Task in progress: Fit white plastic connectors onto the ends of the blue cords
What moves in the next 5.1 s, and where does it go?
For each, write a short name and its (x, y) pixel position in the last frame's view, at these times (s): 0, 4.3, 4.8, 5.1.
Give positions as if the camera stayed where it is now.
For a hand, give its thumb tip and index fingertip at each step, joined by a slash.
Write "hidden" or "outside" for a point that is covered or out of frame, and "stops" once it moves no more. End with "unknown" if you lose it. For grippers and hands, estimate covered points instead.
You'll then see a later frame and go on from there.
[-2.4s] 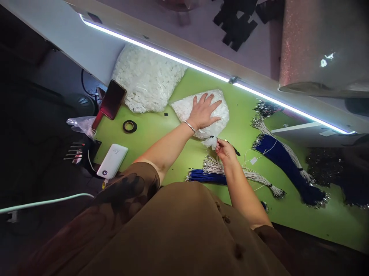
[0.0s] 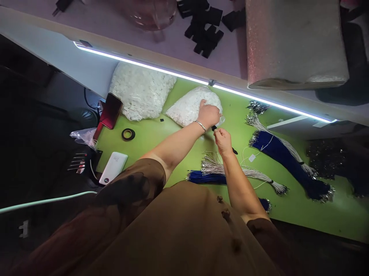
smaller clear bag of white connectors: (195, 107) hidden (197, 131) (194, 127)
right hand: (212, 129)/(213, 135) (229, 180)/(229, 169) (212, 114)/(209, 115) (202, 105)/(202, 109)

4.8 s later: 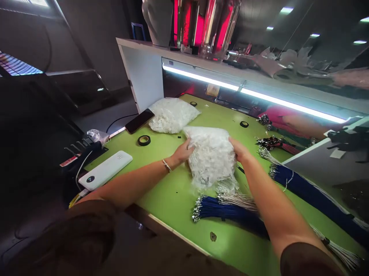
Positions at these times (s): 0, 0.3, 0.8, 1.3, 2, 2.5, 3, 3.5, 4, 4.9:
smaller clear bag of white connectors: (211, 157) (209, 153) (202, 139) (209, 140) stops
bundle of white cords: (251, 204) (251, 204) (251, 204) (272, 211) outside (276, 198) (285, 200) stops
bundle of blue cords: (248, 218) (248, 218) (248, 218) (248, 218) (248, 218) (248, 218) (271, 226) (294, 236) stops
single blue cord: hidden hidden hidden hidden hidden hidden hidden hidden (258, 201) (277, 216)
right hand: (230, 135)/(226, 139) (220, 129)/(219, 134) (236, 131)/(232, 135) (301, 224)/(297, 217) outside (297, 212)/(292, 196) (274, 235)/(264, 215) (260, 199)/(254, 197) (226, 191)/(226, 194) (240, 188)/(240, 190)

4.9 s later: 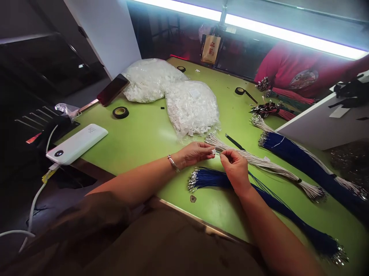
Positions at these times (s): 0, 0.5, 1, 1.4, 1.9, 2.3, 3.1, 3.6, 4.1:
single blue cord: (254, 178) (250, 174) (250, 172) (249, 172) (224, 174) (224, 169) (254, 175) (255, 177) (227, 172)
left hand: (215, 149)/(213, 150) (217, 151)/(214, 152) (218, 155)/(213, 154) (217, 157)/(211, 157) (206, 176)/(206, 175) (208, 164)/(210, 163) (217, 154)/(214, 153) (219, 158)/(215, 157) (218, 163)/(217, 162)
right hand: (221, 155)/(221, 157) (221, 155)/(219, 158) (218, 157)/(216, 160) (218, 160)/(215, 164) (209, 147)/(208, 148) (219, 137)/(218, 140) (221, 158)/(217, 162) (221, 160)/(218, 164) (225, 154)/(222, 155)

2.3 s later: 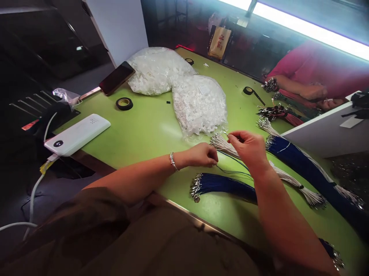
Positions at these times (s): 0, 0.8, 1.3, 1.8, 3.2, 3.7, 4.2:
bundle of white cords: (276, 170) (276, 170) (276, 170) (276, 170) (264, 163) (268, 160) (268, 160)
bundle of blue cords: (249, 192) (249, 192) (249, 192) (249, 192) (249, 192) (272, 209) (253, 189)
white plastic connector: hidden (226, 157) (225, 159) hidden (314, 149) (262, 170) (269, 170)
single blue cord: (232, 172) (263, 181) (263, 183) (234, 175) (285, 195) (241, 173) (243, 162)
left hand: (215, 165)/(217, 164) (226, 156)/(221, 154) (227, 161)/(222, 158) (225, 165)/(224, 164) (250, 165)/(250, 165) (233, 200)/(236, 191) (212, 174)/(227, 168)
right hand: (228, 138)/(226, 142) (228, 160)/(224, 163) (227, 162)/(224, 166) (232, 156)/(228, 157) (295, 144)/(283, 136) (257, 168)/(251, 161) (262, 166)/(258, 164)

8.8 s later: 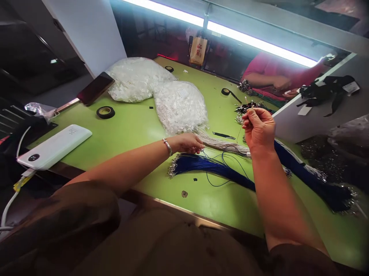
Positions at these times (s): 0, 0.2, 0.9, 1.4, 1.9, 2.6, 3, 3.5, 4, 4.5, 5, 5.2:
white plastic connector: (202, 149) (202, 149) (201, 149) (202, 152) (206, 155) (206, 157) (216, 167) (231, 195) (203, 161) stops
single blue cord: (214, 185) (217, 180) (212, 178) (211, 181) (210, 184) (215, 195) (229, 211) (246, 235) (222, 193) stops
single white cord: hidden hidden hidden hidden hidden hidden (231, 165) (239, 164) (230, 140) (236, 148) (234, 146) (231, 145)
left hand: (207, 148)/(205, 149) (208, 145)/(209, 144) (203, 144)/(199, 148) (207, 149)/(201, 151) (205, 152)/(203, 155) (207, 152)/(204, 156) (215, 164)/(213, 166) (229, 204)/(230, 194) (231, 136)/(229, 135) (223, 133)/(222, 138) (224, 133)/(225, 135) (222, 133)/(223, 135)
right hand: (252, 108)/(253, 112) (230, 129)/(231, 132) (207, 150)/(205, 154) (207, 152)/(205, 155) (206, 156)/(207, 162) (208, 156)/(209, 161) (223, 146)/(219, 146) (233, 133)/(232, 136) (239, 135)/(236, 139) (257, 131)/(254, 135) (245, 132)/(246, 132) (237, 139)/(236, 136)

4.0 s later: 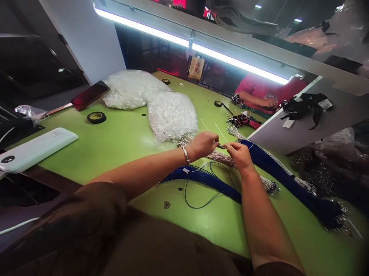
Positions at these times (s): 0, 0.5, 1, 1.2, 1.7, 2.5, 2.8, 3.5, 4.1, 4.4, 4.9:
single blue cord: (196, 207) (196, 207) (196, 207) (196, 207) (196, 207) (204, 231) (228, 246) (202, 231) stops
single white cord: (216, 150) (223, 157) (221, 156) (218, 154) (214, 157) (209, 172) (218, 178) (204, 166) stops
white plastic connector: hidden hidden hidden hidden hidden hidden hidden hidden hidden (171, 136) (172, 147)
left hand: (219, 146)/(217, 145) (211, 142)/(210, 147) (212, 142)/(213, 144) (210, 142)/(211, 144) (197, 161)/(197, 159) (213, 200)/(221, 200) (228, 234)/(223, 216) (175, 162)/(175, 165) (173, 141)/(175, 142) (173, 139)/(175, 138) (173, 145)/(172, 146)
right hand: (225, 144)/(223, 148) (243, 141)/(241, 145) (233, 142)/(234, 142) (226, 148)/(225, 146) (235, 145)/(234, 146) (224, 223)/(207, 213) (239, 182)/(232, 176) (179, 162)/(177, 163) (172, 165)/(172, 166) (176, 160)/(175, 163) (178, 155)/(178, 156)

